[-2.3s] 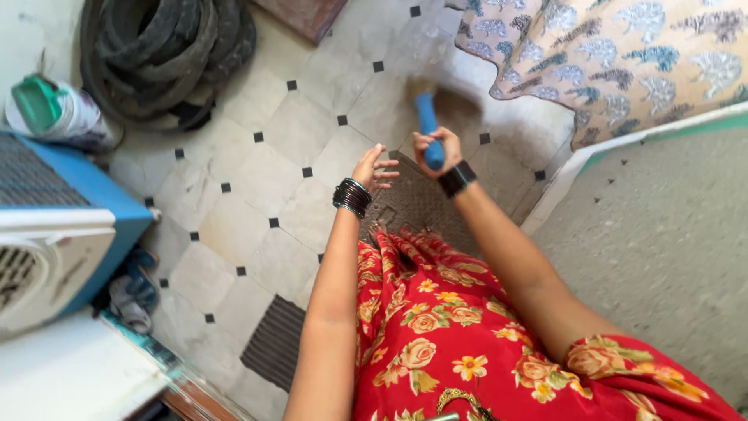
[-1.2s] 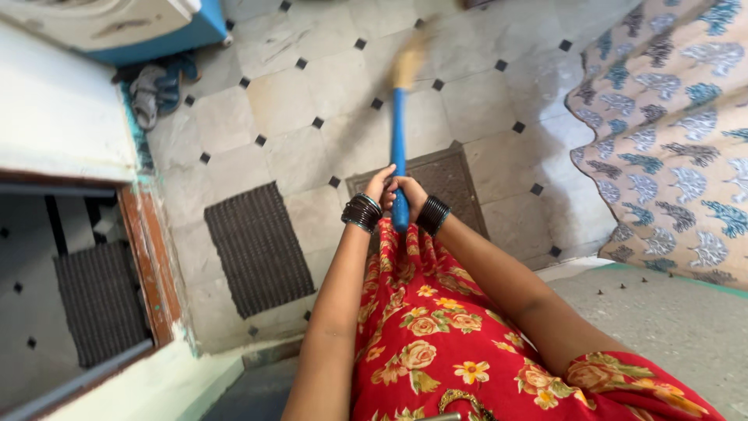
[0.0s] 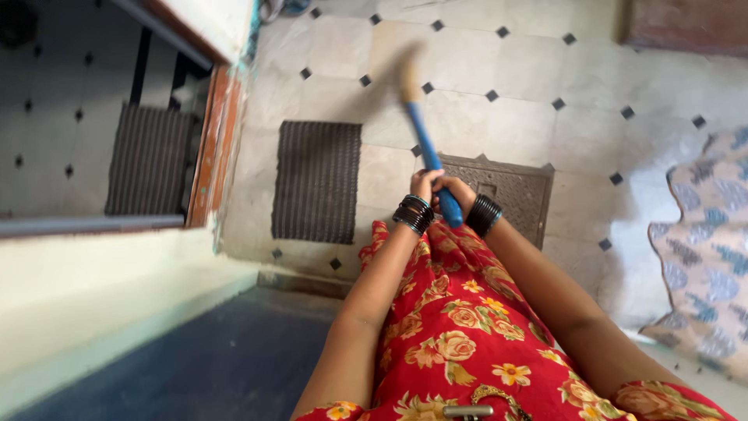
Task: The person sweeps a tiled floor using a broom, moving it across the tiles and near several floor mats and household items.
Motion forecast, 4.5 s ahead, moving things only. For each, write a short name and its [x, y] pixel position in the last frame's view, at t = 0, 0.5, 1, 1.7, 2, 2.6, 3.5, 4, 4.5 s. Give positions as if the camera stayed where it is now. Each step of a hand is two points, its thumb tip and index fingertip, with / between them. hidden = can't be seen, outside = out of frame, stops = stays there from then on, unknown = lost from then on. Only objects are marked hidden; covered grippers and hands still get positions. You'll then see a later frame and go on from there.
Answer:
grass broom with blue handle: [417, 123] [282, 227] [277, 112] [217, 88] [273, 69] [263, 14] [330, 13] outside outside
left hand: [440, 170]/[439, 173] [324, 193]/[331, 210] [330, 119]/[333, 130] [265, 110]/[268, 117] [320, 99]/[323, 106] [261, 69]/[262, 70] [294, 56]/[308, 56] [317, 10]/[316, 14] outside
right hand: [434, 185]/[432, 192] [341, 197]/[344, 202] [325, 128]/[322, 130] [260, 120]/[260, 122] [308, 103]/[306, 102] [244, 76]/[243, 80] [278, 58]/[277, 63] [304, 8]/[304, 13] outside

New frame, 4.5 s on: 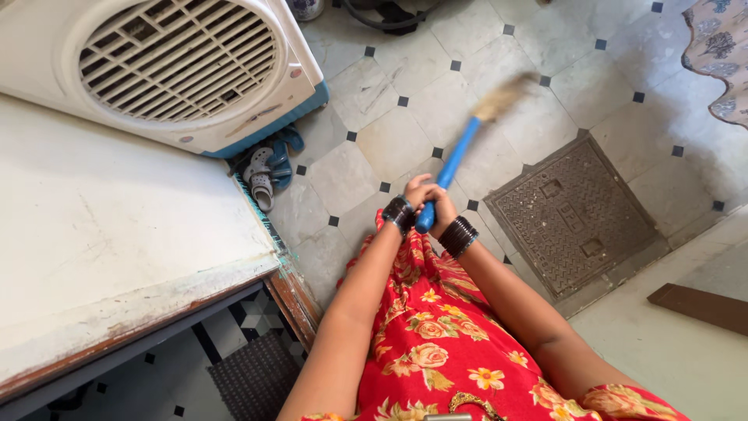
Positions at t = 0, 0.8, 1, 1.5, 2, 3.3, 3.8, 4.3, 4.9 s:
grass broom with blue handle: [470, 132] [429, 55] [420, 32] [350, 49] outside outside outside outside outside
left hand: [437, 184]/[431, 173] [389, 103]/[394, 104] [366, 82]/[372, 87] [381, 65]/[378, 66] [431, 13]/[433, 21] outside outside/[501, 7] outside outside
right hand: [427, 194]/[424, 196] [433, 96]/[425, 102] [378, 84]/[368, 93] [399, 65]/[381, 68] [455, 24]/[455, 30] outside outside outside outside

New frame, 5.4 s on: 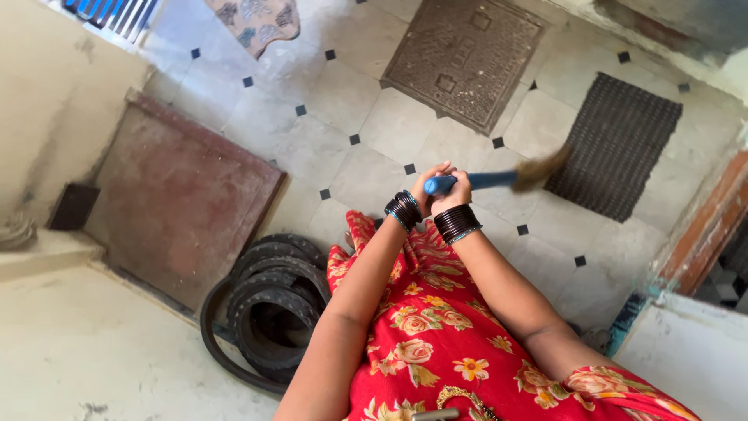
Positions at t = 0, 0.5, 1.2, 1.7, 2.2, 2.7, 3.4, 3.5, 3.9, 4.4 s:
grass broom with blue handle: [503, 179] [391, 163] [389, 115] [414, 208] [316, 114] [467, 204] [344, 154] [321, 147] [430, 162] [421, 151]
left hand: [445, 163]/[454, 173] [315, 159]/[329, 161] [392, 177]/[388, 175] [388, 212]/[396, 214] [343, 167]/[341, 167] [437, 248]/[439, 251] [328, 185]/[331, 185] [346, 187]/[344, 186] [416, 228]/[415, 228] [402, 180]/[403, 183]
right hand: [456, 170]/[452, 170] [325, 155]/[325, 159] [379, 188]/[374, 191] [375, 204]/[374, 201] [330, 176]/[327, 181] [436, 253]/[425, 264] [414, 223]/[412, 218] [409, 220]/[407, 215] [428, 223]/[434, 219] [431, 194]/[430, 190]

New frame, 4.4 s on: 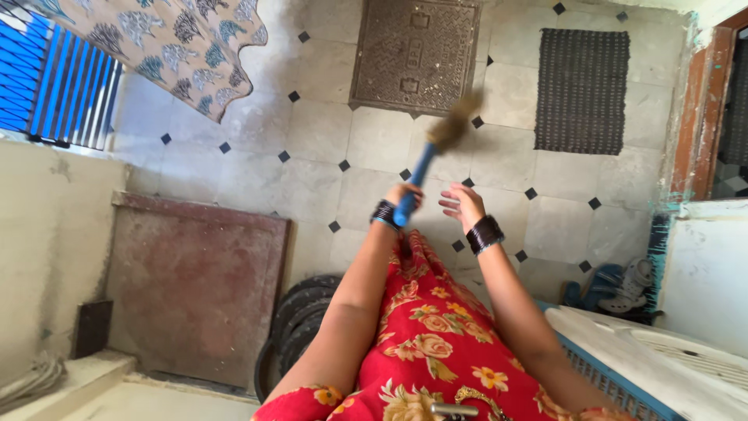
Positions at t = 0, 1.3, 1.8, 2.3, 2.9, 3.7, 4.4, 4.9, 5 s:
grass broom with blue handle: [429, 152] [376, 44] outside outside outside outside outside outside outside
left hand: [421, 185]/[422, 187] [395, 89]/[398, 90] [469, 50]/[471, 53] [444, 13]/[448, 21] [441, 9]/[440, 14] outside outside outside outside
right hand: [454, 188]/[450, 185] [387, 83]/[383, 91] [467, 39]/[460, 45] [455, 7]/[449, 16] outside/[440, 10] outside outside outside outside

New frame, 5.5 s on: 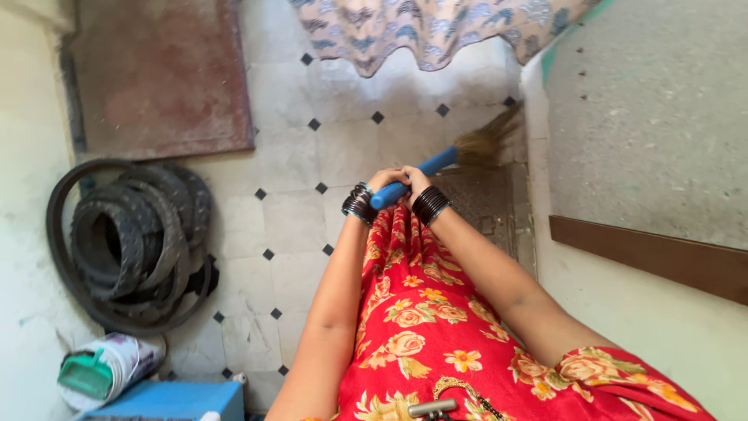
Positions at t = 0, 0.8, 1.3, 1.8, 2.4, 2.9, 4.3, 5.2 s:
grass broom with blue handle: [444, 158] [379, 206] [412, 206] [397, 225] [395, 262] [313, 272] outside outside
left hand: [404, 178]/[407, 178] [360, 235]/[365, 230] [418, 264]/[411, 238] [414, 267]/[395, 246] [353, 290]/[351, 283] [340, 308]/[337, 298] outside/[411, 415] outside
right hand: [401, 168]/[398, 174] [351, 219]/[352, 227] [410, 250]/[412, 243] [396, 250]/[395, 252] [373, 280]/[376, 282] [349, 319]/[352, 322] outside outside

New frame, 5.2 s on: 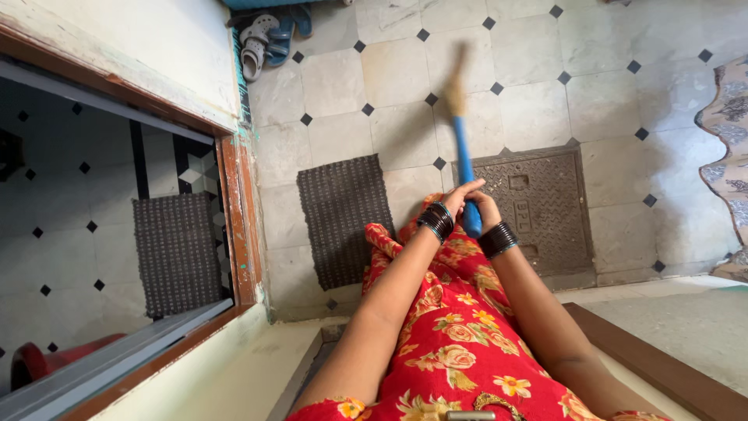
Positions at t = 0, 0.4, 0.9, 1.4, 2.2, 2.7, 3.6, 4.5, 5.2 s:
grass broom with blue handle: [459, 131] [415, 114] [315, 119] [481, 70] [375, 8] outside outside outside outside
left hand: [478, 181]/[470, 192] [407, 179]/[407, 186] [369, 146]/[367, 153] [410, 108]/[411, 110] [368, 39]/[373, 44] outside outside outside outside
right hand: [468, 192]/[463, 198] [403, 192]/[404, 195] [363, 155]/[363, 158] [434, 111]/[437, 114] [411, 69]/[405, 70] outside/[351, 1] outside outside outside

